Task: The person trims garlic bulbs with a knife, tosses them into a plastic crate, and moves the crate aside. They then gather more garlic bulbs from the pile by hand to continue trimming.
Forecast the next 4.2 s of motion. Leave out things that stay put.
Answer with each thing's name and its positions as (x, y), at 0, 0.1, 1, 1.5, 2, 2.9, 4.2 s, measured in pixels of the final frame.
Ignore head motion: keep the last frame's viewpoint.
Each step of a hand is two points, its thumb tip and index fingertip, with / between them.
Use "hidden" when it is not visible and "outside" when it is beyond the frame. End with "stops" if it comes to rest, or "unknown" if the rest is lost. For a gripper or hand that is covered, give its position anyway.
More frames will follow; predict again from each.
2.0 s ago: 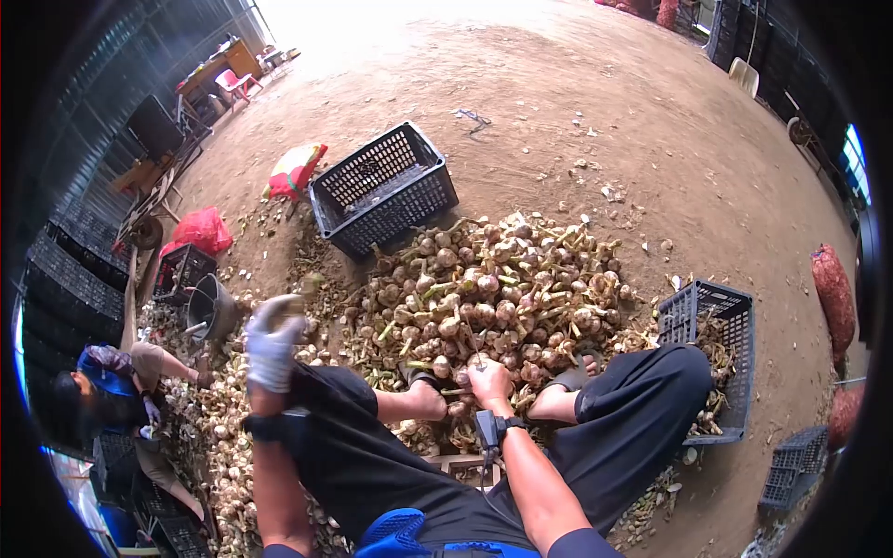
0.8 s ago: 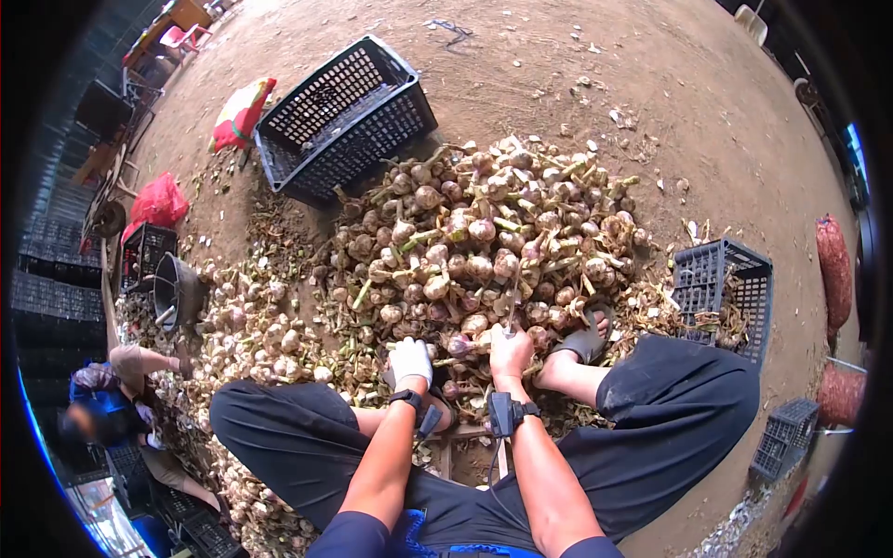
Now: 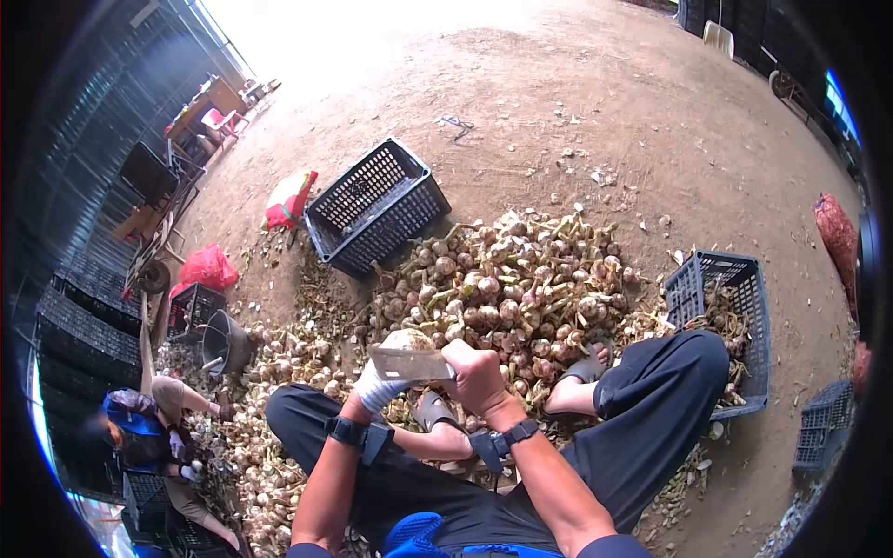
cleaver-style knife: (416, 365) (407, 378) (489, 317) (486, 302) (438, 351) (498, 350) (391, 325)
left hand: (424, 375)/(419, 351) (423, 378)/(419, 355) (431, 366)/(421, 336) (426, 362)/(421, 328) (415, 359)/(411, 343) (311, 396)/(315, 391) (343, 332)/(339, 302)
right hand: (442, 369)/(447, 363) (441, 376)/(445, 370) (475, 349)/(477, 359) (453, 345)/(456, 342) (444, 373)/(448, 367) (490, 365)/(494, 371) (402, 348)/(415, 341)

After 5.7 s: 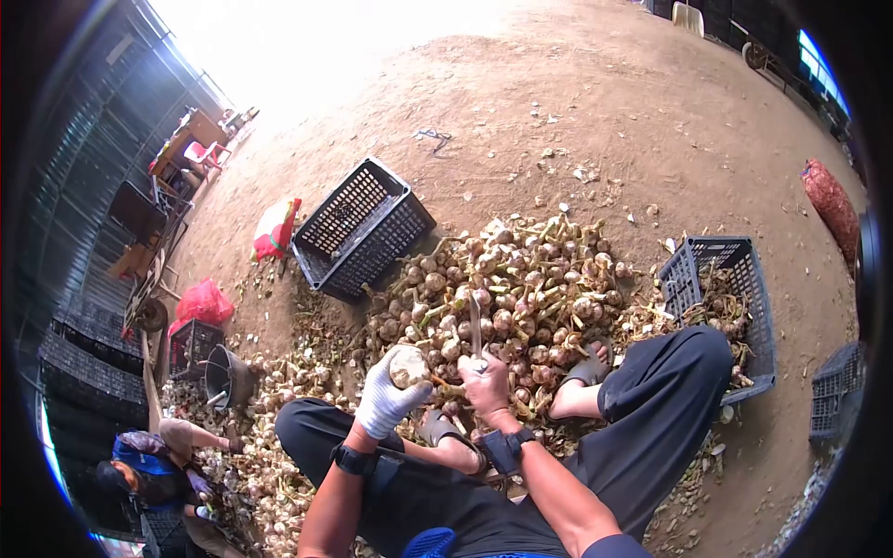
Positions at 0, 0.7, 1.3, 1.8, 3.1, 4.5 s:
cleaver-style knife: (476, 329) (473, 314) (402, 369) (486, 358) (512, 329) (411, 369)
garlic bulb: (407, 367) (385, 370) (370, 375) (286, 366) hidden hidden
garlic bulb: hidden hidden hidden hidden (437, 335) (404, 341)
left hand: (432, 385)/(418, 358) (405, 376)/(395, 355) (387, 373)/(382, 361) (269, 373)/(276, 358) (444, 340)/(432, 324) (426, 375)/(402, 320)
right hand: (460, 360)/(465, 367) (435, 358)/(441, 358) (412, 387)/(417, 376) (477, 379)/(481, 386) (490, 345)/(491, 361) (440, 358)/(449, 355)

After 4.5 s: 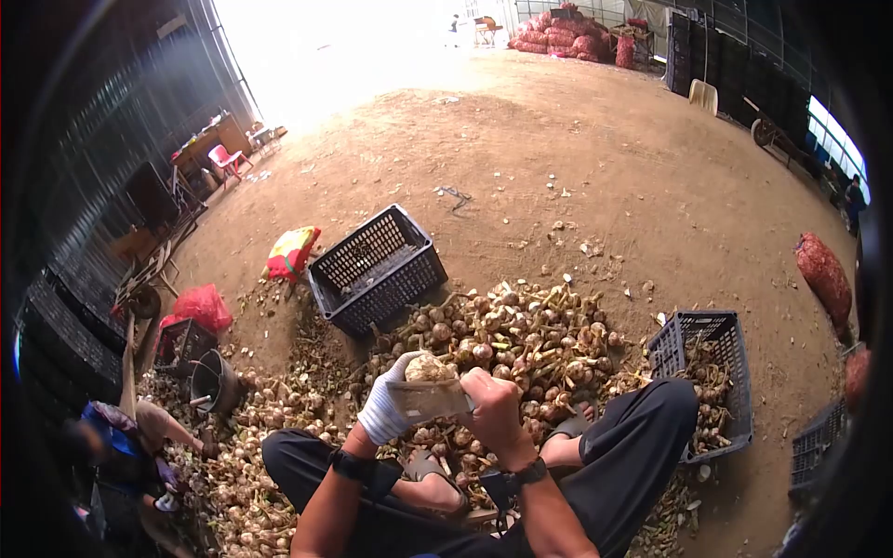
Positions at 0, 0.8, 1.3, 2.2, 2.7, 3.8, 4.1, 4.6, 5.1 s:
cleaver-style knife: (430, 399) (447, 408) (488, 363) (445, 400) (499, 410) (478, 414) (484, 367) (429, 401) (415, 422)
garlic bulb: (427, 374) (434, 395) (443, 381) (411, 398) (374, 395) hidden hidden hidden hidden
garlic bulb: hidden hidden hidden hidden hidden hidden (448, 407) (408, 395) (407, 399)
left hand: (443, 405)/(428, 355) (452, 411)/(440, 385) (463, 394)/(451, 362) (432, 397)/(436, 392) (383, 376)/(390, 380) (422, 423)/(420, 406) (440, 426)/(426, 394) (431, 418)/(416, 384) (430, 425)/(413, 388)
right hand: (458, 392)/(466, 390) (457, 402)/(471, 402) (458, 394)/(450, 402) (446, 412)/(453, 400) (497, 425)/(502, 425) (481, 438)/(492, 435) (454, 398)/(453, 392) (440, 409)/(450, 400) (431, 422)/(440, 413)

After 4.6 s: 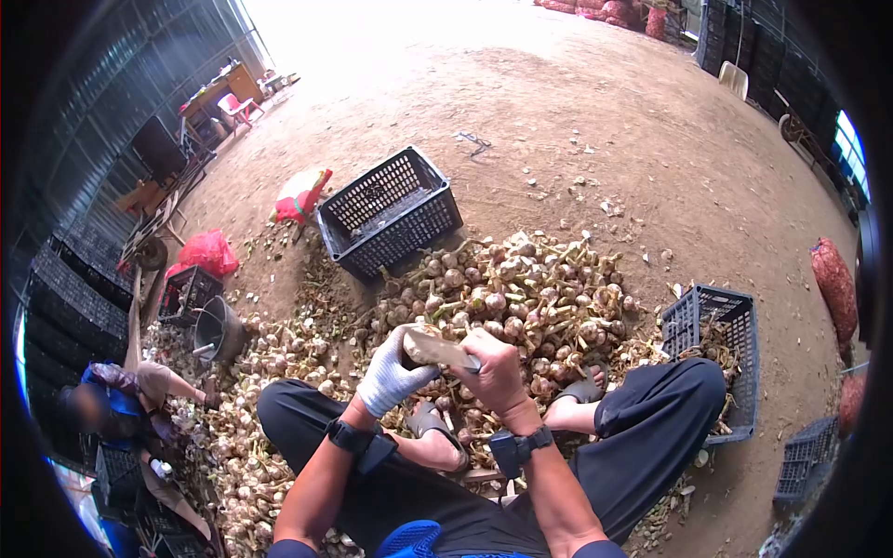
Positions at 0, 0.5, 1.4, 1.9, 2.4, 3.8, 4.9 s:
cleaver-style knife: (440, 352) (424, 374) (490, 314) (498, 303) (453, 357) (510, 358) (409, 336)
garlic bulb: (417, 343) (416, 347) (424, 333) (413, 349) (402, 355) hidden hidden
left hand: (441, 370)/(426, 331) (439, 378)/(423, 335) (439, 351)/(426, 305) (431, 355)/(425, 338) (422, 353)/(425, 348) (428, 354)/(425, 338) (402, 340)/(397, 309)
right hand: (452, 361)/(463, 351) (440, 374)/(451, 365) (455, 349)/(451, 356) (476, 339)/(476, 340) (456, 367)/(463, 370) (494, 377)/(495, 381) (422, 354)/(439, 341)

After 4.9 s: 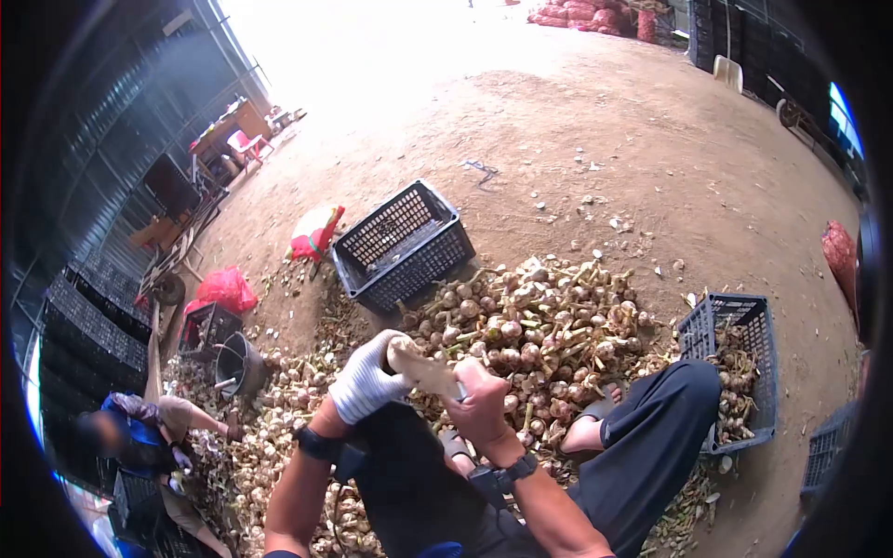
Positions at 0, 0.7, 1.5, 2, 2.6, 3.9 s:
cleaver-style knife: (424, 371) (469, 367) (516, 336) (458, 386) (515, 380) (517, 364)
garlic bulb: (400, 353) (435, 382) (435, 376) (413, 380) (211, 410) hidden
left hand: (417, 376)/(412, 347) (455, 399)/(443, 381) (449, 382)/(450, 360) (425, 375)/(429, 375) (196, 409)/(209, 389) (392, 330)/(392, 324)
right hand: (438, 387)/(453, 375) (485, 386)/(490, 385) (481, 372)/(479, 370) (460, 401)/(468, 404) (504, 397)/(505, 409) (495, 384)/(490, 393)

